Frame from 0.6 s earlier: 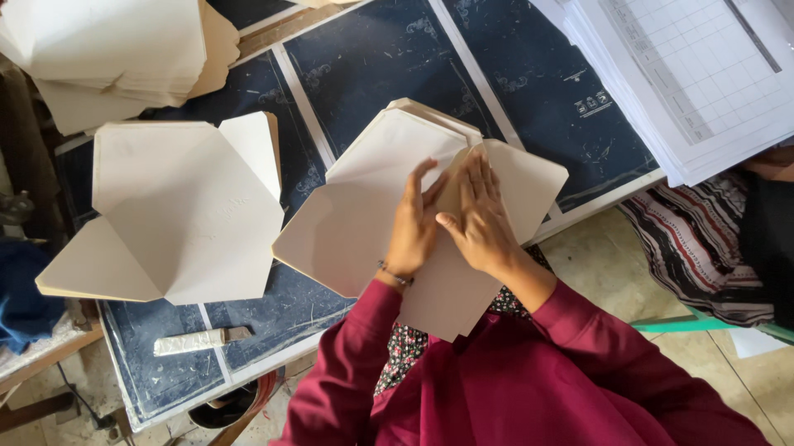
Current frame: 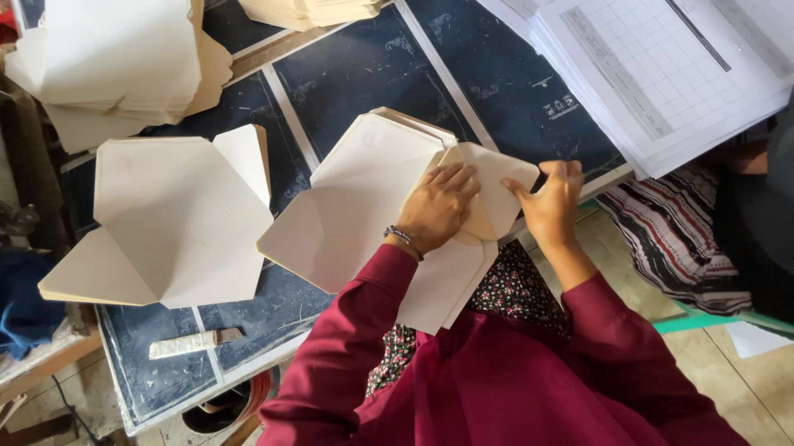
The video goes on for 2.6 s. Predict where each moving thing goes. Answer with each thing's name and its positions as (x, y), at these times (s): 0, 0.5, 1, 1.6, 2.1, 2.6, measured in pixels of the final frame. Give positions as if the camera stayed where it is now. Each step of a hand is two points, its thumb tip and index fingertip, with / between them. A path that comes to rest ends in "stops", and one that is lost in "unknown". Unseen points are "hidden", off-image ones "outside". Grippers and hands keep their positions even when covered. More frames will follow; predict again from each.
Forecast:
stack of cream envelope blanks: (390, 216) (378, 223) (378, 225) (373, 222) stops
left hand: (475, 208)/(483, 190) (460, 217)/(468, 192) (456, 212)/(465, 177) (458, 220)/(473, 191) (460, 218)/(470, 196) (439, 195)/(440, 177)
right hand: (507, 191)/(540, 171) (514, 185)/(544, 172) (492, 158)/(474, 143) (566, 125)/(489, 122) (479, 154)/(449, 137) (429, 197)/(438, 137)

